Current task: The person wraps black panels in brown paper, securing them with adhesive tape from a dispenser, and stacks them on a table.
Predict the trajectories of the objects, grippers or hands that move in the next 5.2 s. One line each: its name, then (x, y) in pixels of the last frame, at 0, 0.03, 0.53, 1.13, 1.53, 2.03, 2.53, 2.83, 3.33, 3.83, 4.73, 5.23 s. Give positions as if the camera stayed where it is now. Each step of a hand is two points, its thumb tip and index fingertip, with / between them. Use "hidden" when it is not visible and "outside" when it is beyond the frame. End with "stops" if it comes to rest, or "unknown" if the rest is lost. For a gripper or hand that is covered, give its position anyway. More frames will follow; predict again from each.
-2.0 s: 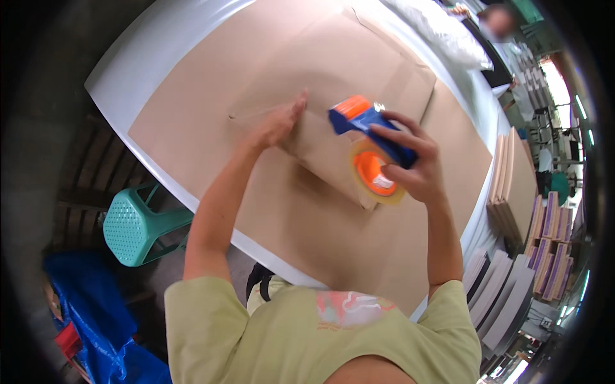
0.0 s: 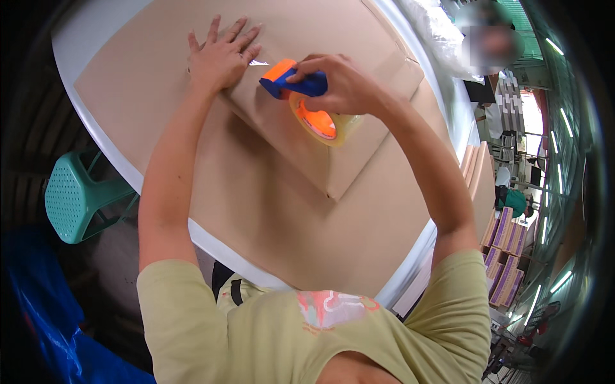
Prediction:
orange and blue tape dispenser: (313, 104) (316, 101) (395, 179) (386, 247) stops
brown paper-wrapped package: (312, 86) (312, 86) (312, 86) (312, 86) (320, 70) (419, 84) (429, 7) outside (511, 155) (482, 198) (494, 229) (494, 229)
left hand: (257, 48)/(255, 25) (256, 47)/(255, 24) (253, 45)/(253, 21) (198, 24)/(200, 24) (197, 12)/(232, 6) unknown
right hand: (313, 101)/(301, 82) (313, 100)/(301, 81) (381, 171)/(379, 167) (398, 252)/(401, 246) (380, 170)/(383, 149) (542, 278)/(560, 214) (461, 119)/(477, 121) (441, 122)/(459, 116) (481, 216)/(480, 208) (477, 225)/(473, 218) (438, 234)/(437, 230) (337, 314)/(335, 310)

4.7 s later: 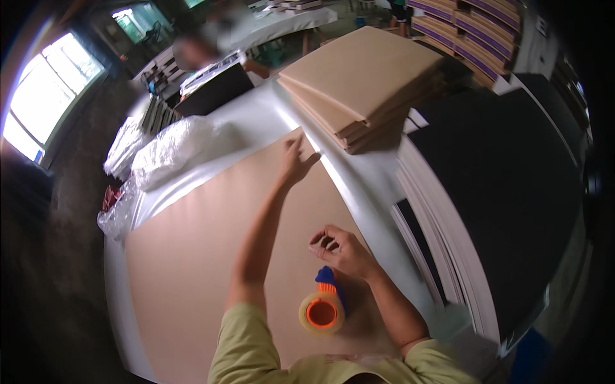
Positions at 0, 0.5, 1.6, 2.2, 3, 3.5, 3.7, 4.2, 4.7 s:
black panels in clear plastic: (519, 309) (519, 309) (520, 293) (516, 309) (512, 332) (506, 369) outside outside (168, 324)
left hand: (321, 156)/(302, 134) (268, 353)/(271, 326) (547, 274)/(546, 261) (532, 284)/(524, 269) (528, 317)/(517, 306) unknown
right hand: (314, 248)/(316, 242) (369, 379)/(369, 374) (492, 317)/(481, 312) (501, 344)/(493, 337) (488, 376)/(484, 366) outside/(496, 383) unknown

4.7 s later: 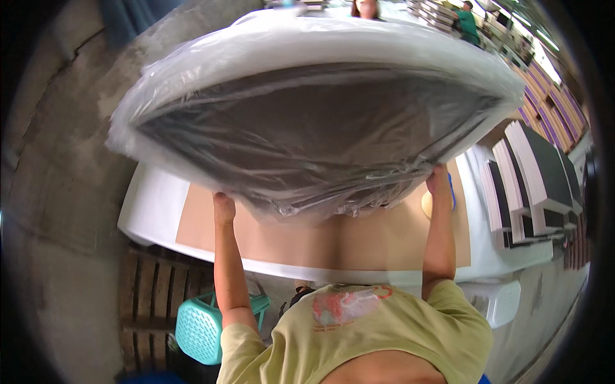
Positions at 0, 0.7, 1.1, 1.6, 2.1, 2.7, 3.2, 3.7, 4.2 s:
black panels in clear plastic: (317, 125) (335, 119) (333, 89) (339, 91) (339, 87) (324, 89) (330, 107) (339, 157) (337, 172)
left hand: (230, 183)/(232, 168) (210, 157)/(233, 133) (202, 152)/(225, 128) (214, 162)/(239, 130) (218, 140)/(236, 120) (235, 155)/(249, 127) (279, 156)/(270, 143) (297, 152)/(293, 164) (243, 150)/(227, 153)
right hand: (428, 160)/(427, 140) (464, 165)/(438, 144) (462, 141)/(438, 128) (448, 150)/(428, 140) (452, 168)/(437, 152) (447, 173)/(437, 146) (434, 174)/(433, 162) (390, 155)/(390, 169) (388, 162)/(389, 175)

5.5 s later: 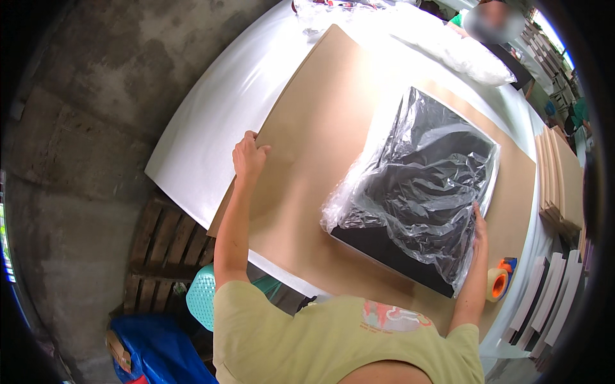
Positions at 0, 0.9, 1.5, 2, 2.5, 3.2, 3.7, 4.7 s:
orange and blue tape dispenser: (499, 281) (499, 281) (499, 281) (499, 281) (499, 281) (499, 281) (487, 295) (497, 341)
black panels in clear plastic: (421, 187) (421, 186) (453, 212) (462, 210) stops
brown wrapping paper sheet: (322, 163) (360, 164) (393, 187) (396, 193) (399, 196) (403, 186) (427, 208) (468, 249)
left hand: (264, 147)/(255, 139) (382, 185)/(402, 139) (429, 236)/(437, 210) (445, 250)/(441, 216) (361, 181)/(352, 181) (418, 227)/(414, 195) (412, 222)/(414, 193) (416, 221)/(414, 192)
right hand: (476, 202)/(465, 209) (470, 201)/(461, 211) (466, 199)/(460, 215) (449, 201)/(483, 204) (447, 210)/(485, 200) (443, 210)/(481, 200) (487, 307)/(501, 299) (498, 305)/(505, 303)

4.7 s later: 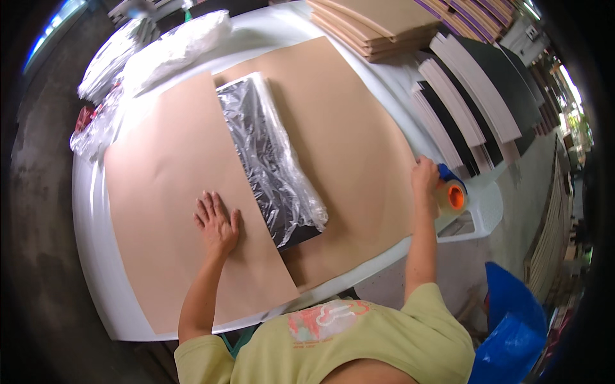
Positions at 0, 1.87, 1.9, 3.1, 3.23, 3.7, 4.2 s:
orange and blue tape dispenser: (451, 193) (451, 193) (446, 187) (188, 144) (189, 146) (174, 161) (161, 145)
brown wrapping paper sheet: (322, 168) (258, 195) (257, 195) (248, 191) (243, 183) stops
left hand: (235, 211)/(212, 195) (191, 210)/(191, 198) (190, 211)/(191, 199) (204, 217)/(196, 193) (198, 220)/(196, 197) (145, 157)/(150, 152) (130, 74)/(133, 72)
right hand: (414, 168)/(421, 158) (423, 198)/(426, 177) (436, 199)/(441, 180) (177, 158)/(213, 144) (177, 162)/(209, 149) (168, 179)/(173, 161) (163, 169)/(160, 142)

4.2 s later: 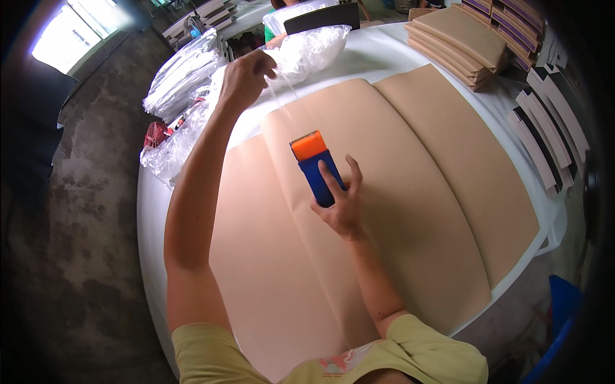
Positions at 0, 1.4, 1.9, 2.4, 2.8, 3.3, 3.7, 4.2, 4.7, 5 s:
orange and blue tape dispenser: (318, 170) (350, 252) (399, 342) (509, 233) (507, 218) stops
brown wrapping paper sheet: (375, 211) (375, 211) (375, 211) (375, 211) (375, 211) (380, 226) (380, 204) (377, 205) (363, 215) (341, 225)
left hand: (271, 72)/(273, 71) (344, 199)/(329, 165) (341, 201)/(326, 165) (382, 326)/(389, 303) (359, 342)/(380, 297) (340, 334)/(372, 299) (351, 317)/(372, 301) (347, 316)/(344, 295) (350, 326)/(321, 293) (330, 326)/(305, 302)
right hand: (316, 199)/(325, 165) (344, 258)/(347, 240) (374, 331)/(384, 337) (524, 238)/(519, 229) (511, 249)/(508, 246) (349, 361)/(357, 353) (396, 316)/(401, 306) (501, 294)/(505, 288) (462, 263)/(446, 242) (450, 260)/(445, 238)

